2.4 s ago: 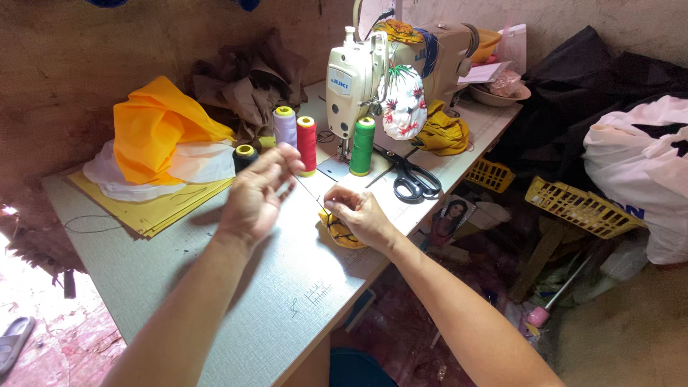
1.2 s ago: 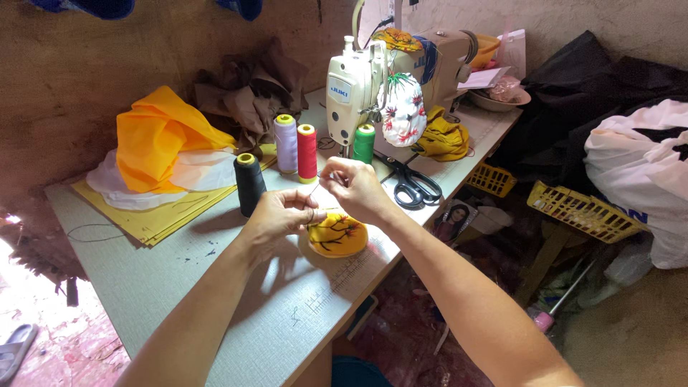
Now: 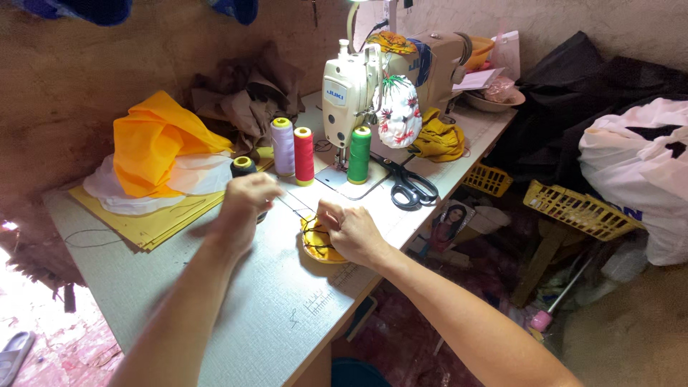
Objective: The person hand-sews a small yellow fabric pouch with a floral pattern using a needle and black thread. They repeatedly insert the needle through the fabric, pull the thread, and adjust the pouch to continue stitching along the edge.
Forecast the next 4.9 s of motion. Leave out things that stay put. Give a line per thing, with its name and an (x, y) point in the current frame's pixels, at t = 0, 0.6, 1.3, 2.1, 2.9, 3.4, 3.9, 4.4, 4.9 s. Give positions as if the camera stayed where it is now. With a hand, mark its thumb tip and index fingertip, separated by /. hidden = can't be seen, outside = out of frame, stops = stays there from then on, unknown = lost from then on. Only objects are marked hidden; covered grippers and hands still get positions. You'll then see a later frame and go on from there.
small yellow embroidered pouch: (321, 242) (340, 242) (344, 255) (341, 253) (342, 253) (338, 260) (327, 243) (332, 243) (333, 235)
needle with black thread: (296, 200) (326, 187) (441, 113) (330, 213) (327, 203) (364, 180) (447, 163) (346, 212) (346, 202)
left hand: (283, 188)/(276, 191) (331, 234)/(271, 147) (329, 248)/(330, 212) (325, 217)/(325, 207) (322, 215)/(329, 205) (333, 250)/(316, 215) (329, 233)/(326, 211) (333, 215)/(336, 211) (326, 202)/(332, 200)
right hand: (324, 218)/(322, 220) (336, 199)/(337, 203) (477, 101)/(465, 95) (343, 210)/(339, 207) (332, 198)/(325, 193) (370, 167)/(371, 166) (455, 159)/(447, 154) (352, 220)/(355, 218) (351, 205)/(358, 208)

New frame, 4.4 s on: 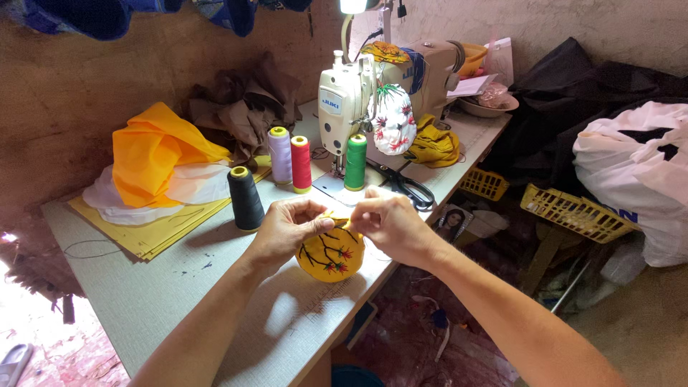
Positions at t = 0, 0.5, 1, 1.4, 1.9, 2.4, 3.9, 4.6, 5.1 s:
small yellow embroidered pouch: (330, 250) (331, 243) (336, 232) (339, 237) (340, 241) (338, 243) (335, 243) stops
needle with black thread: (344, 219) (344, 210) (340, 204) (333, 211) (339, 208) (340, 211) (334, 210) stops
left hand: (331, 223)/(334, 218) (323, 210)/(330, 208) (322, 209)/(329, 204) (329, 217)/(330, 213) (324, 215)/(327, 217) (325, 214)/(330, 213) (327, 214)/(331, 214) (329, 221)/(333, 213) (323, 214)/(327, 212)
right hand: (350, 227)/(353, 226) (349, 213)/(356, 215) (346, 207)/(344, 202) (337, 209)/(337, 208) (345, 209)/(346, 206) (352, 205)/(343, 201) (342, 211)/(340, 208) (336, 210)/(341, 208) (343, 212)/(343, 210)

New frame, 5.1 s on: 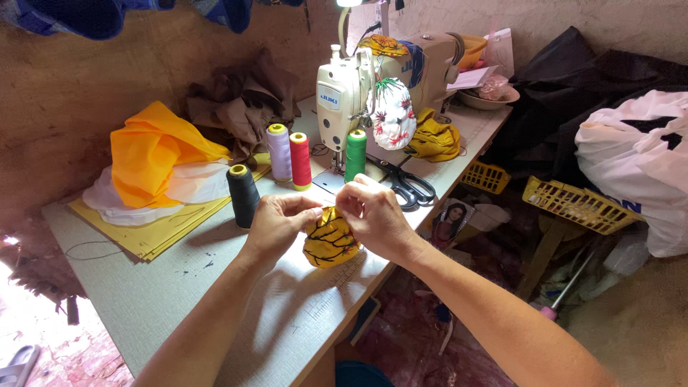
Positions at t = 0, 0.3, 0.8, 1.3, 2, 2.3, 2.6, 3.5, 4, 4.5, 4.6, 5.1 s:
needle with black thread: (333, 206) (335, 206) (334, 204) (331, 205) (332, 208) (333, 203) (332, 197) (334, 195) (322, 190) (316, 166) (354, 109) (458, 36)
left hand: (322, 211)/(326, 209) (321, 211)/(325, 208) (321, 209)/(325, 207) (320, 209)/(325, 207) (324, 215)/(330, 210) (325, 214)/(331, 201) (326, 212)/(326, 194) (331, 215)/(329, 187) (328, 216)/(322, 176) (332, 221)/(320, 177) (328, 220)/(319, 176) (326, 220)/(324, 199)
right hand: (342, 209)/(342, 207) (343, 205)/(341, 204) (344, 206)/(341, 203) (341, 209)/(338, 202) (344, 208)/(341, 207) (345, 209)/(343, 208) (341, 211)/(339, 212) (346, 205)/(340, 205) (337, 208)/(330, 199) (328, 138)/(326, 139) (366, 78)/(371, 82) (485, 6)/(478, 21)

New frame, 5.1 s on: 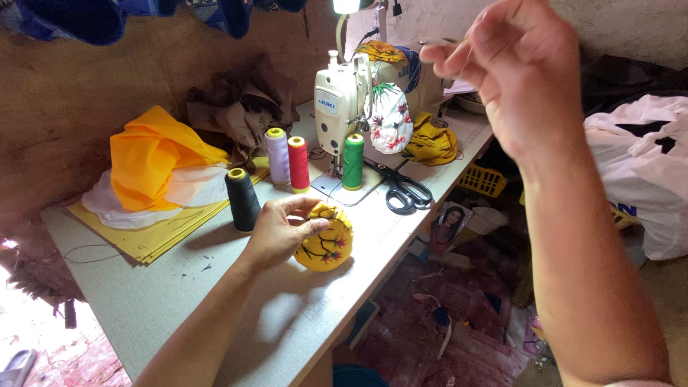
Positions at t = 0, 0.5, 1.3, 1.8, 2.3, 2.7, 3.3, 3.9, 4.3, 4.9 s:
needle with black thread: (457, 45) (346, 213) (336, 208) (335, 206) (334, 206) (335, 202) (334, 207) (340, 213) (337, 214) (331, 211)
left hand: (326, 223)/(324, 202) (327, 214)/(327, 213) (327, 214)/(328, 211) (327, 214)/(328, 210) (326, 212)/(328, 210) (325, 207)/(329, 207) (325, 214)/(331, 209) (328, 218)/(334, 219) (331, 218)/(334, 222) (327, 220)/(327, 221)
right hand: (483, 17)/(476, 32) (351, 215)/(345, 211) (347, 219)/(338, 208) (346, 217)/(337, 206) (346, 214)/(337, 205) (346, 211)/(337, 202) (348, 211)/(341, 209) (341, 211)/(342, 212) (339, 213)/(335, 219) (330, 208)/(326, 210)

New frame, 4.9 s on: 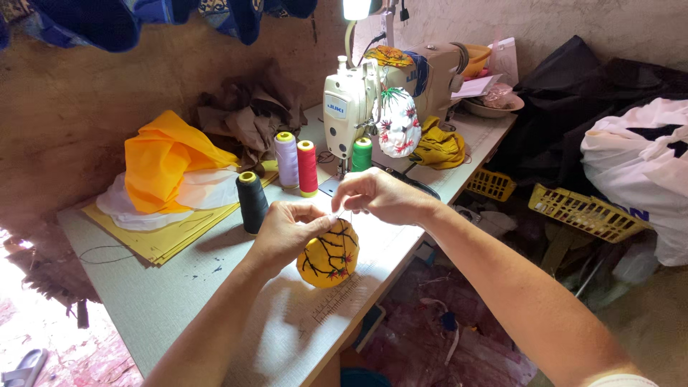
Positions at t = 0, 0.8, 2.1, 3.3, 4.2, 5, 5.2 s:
small yellow embroidered pouch: (329, 254) (326, 253) (340, 259) (330, 246) (339, 249) (337, 241) (331, 233)
needle with black thread: (338, 213) (311, 216) hidden hidden (350, 225) (345, 211) (355, 200)
left hand: (333, 222)/(333, 223) (314, 208)/(322, 207) (334, 218)/(333, 217) (318, 211)/(321, 219) (338, 216)/(344, 218) (340, 218)/(342, 214) (338, 222)/(338, 213)
right hand: (336, 211)/(332, 212) (324, 216)/(311, 217) (331, 223)/(321, 213) (380, 204)/(372, 202) (360, 241)/(355, 240) (351, 209)/(350, 206) (357, 207)/(355, 207)

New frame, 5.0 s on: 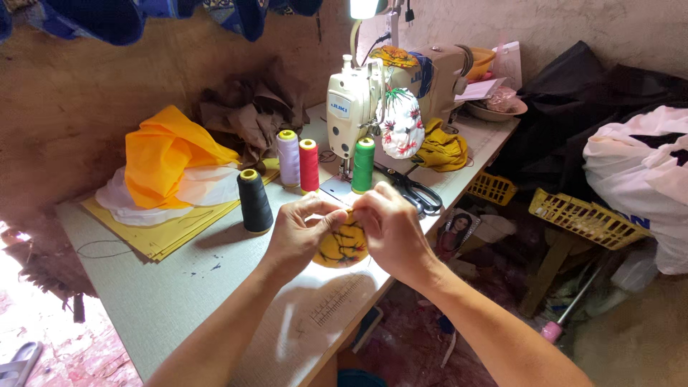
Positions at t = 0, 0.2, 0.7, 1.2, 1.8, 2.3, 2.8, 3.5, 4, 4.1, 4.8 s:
needle with black thread: (351, 211) (361, 200) (350, 200) (349, 204) (358, 209) (361, 204) (358, 209) (356, 209) (358, 210) (356, 209) hidden
right hand: (357, 209)/(356, 206) (363, 207)/(361, 207) (363, 210)/(353, 201) (361, 209)/(353, 202) (362, 213)/(361, 211) (366, 207)/(361, 207) (361, 209)/(358, 209) (364, 211)/(357, 208) (365, 216)/(359, 206) (363, 216)/(359, 200) (319, 189)/(311, 195)

